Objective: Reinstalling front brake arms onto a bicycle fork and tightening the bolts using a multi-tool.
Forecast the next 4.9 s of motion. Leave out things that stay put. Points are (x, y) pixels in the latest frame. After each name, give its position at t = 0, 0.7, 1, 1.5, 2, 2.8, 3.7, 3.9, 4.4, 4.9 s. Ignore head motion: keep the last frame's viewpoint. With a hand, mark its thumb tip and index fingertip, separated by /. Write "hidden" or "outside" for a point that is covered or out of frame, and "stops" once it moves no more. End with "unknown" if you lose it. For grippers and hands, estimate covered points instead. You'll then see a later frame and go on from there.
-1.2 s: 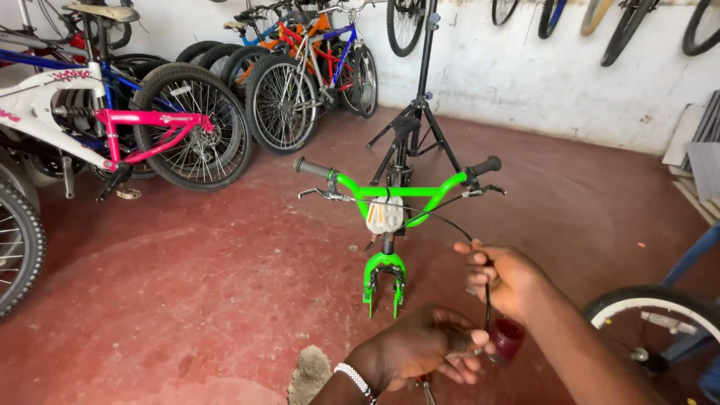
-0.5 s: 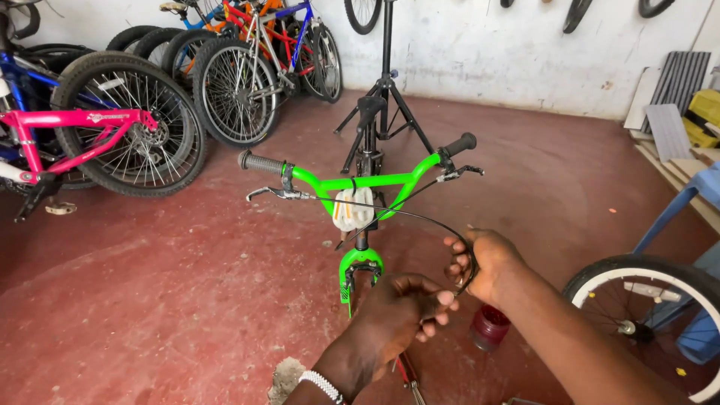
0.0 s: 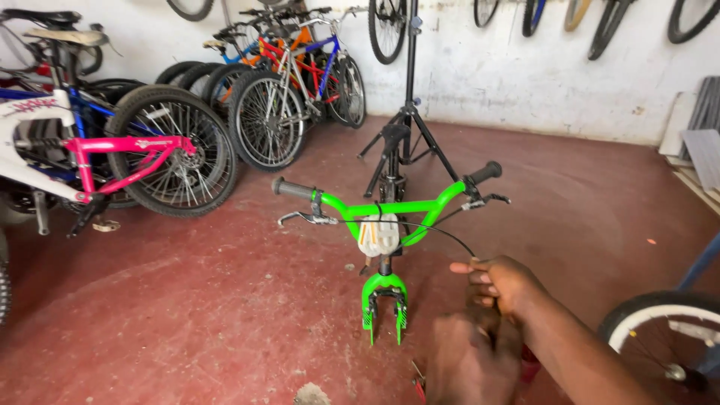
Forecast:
black brake cable: (461, 244) (459, 252) (429, 254) (439, 255) (451, 260) (438, 293) (458, 263) (463, 259) (461, 258) (457, 263)
left hand: (504, 331)/(506, 349) (375, 256)/(383, 257) (343, 235)/(352, 229) (318, 230)/(320, 221) (348, 247)/(354, 249) (387, 263)/(390, 272) (276, 210)/(296, 178) (280, 200)/(292, 193) (289, 199)/(294, 191) (328, 225)/(297, 179)
right hand: (474, 262)/(456, 268) (471, 273)/(472, 267) (442, 267)/(438, 263) (456, 273)/(457, 272) (469, 278)/(470, 267) (449, 314)/(442, 308) (484, 281)/(480, 284) (493, 277)/(487, 285) (488, 277)/(485, 285) (481, 283)/(472, 294)

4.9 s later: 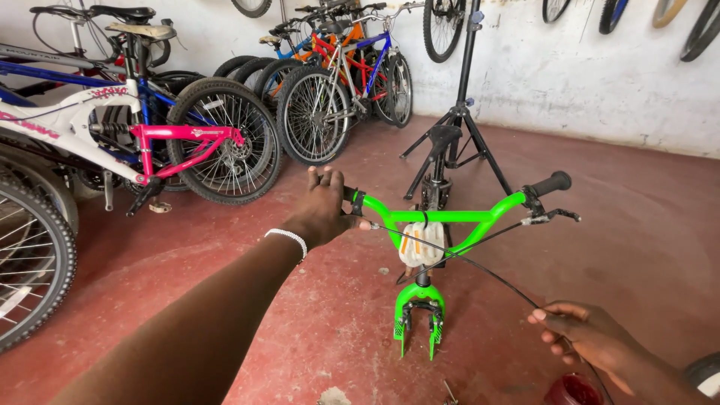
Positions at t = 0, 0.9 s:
black brake cable: (512, 288) (512, 314)
left hand: (368, 232)/(339, 179) (356, 235)/(340, 211)
right hand: (541, 316)/(528, 327) (549, 363)/(566, 399)

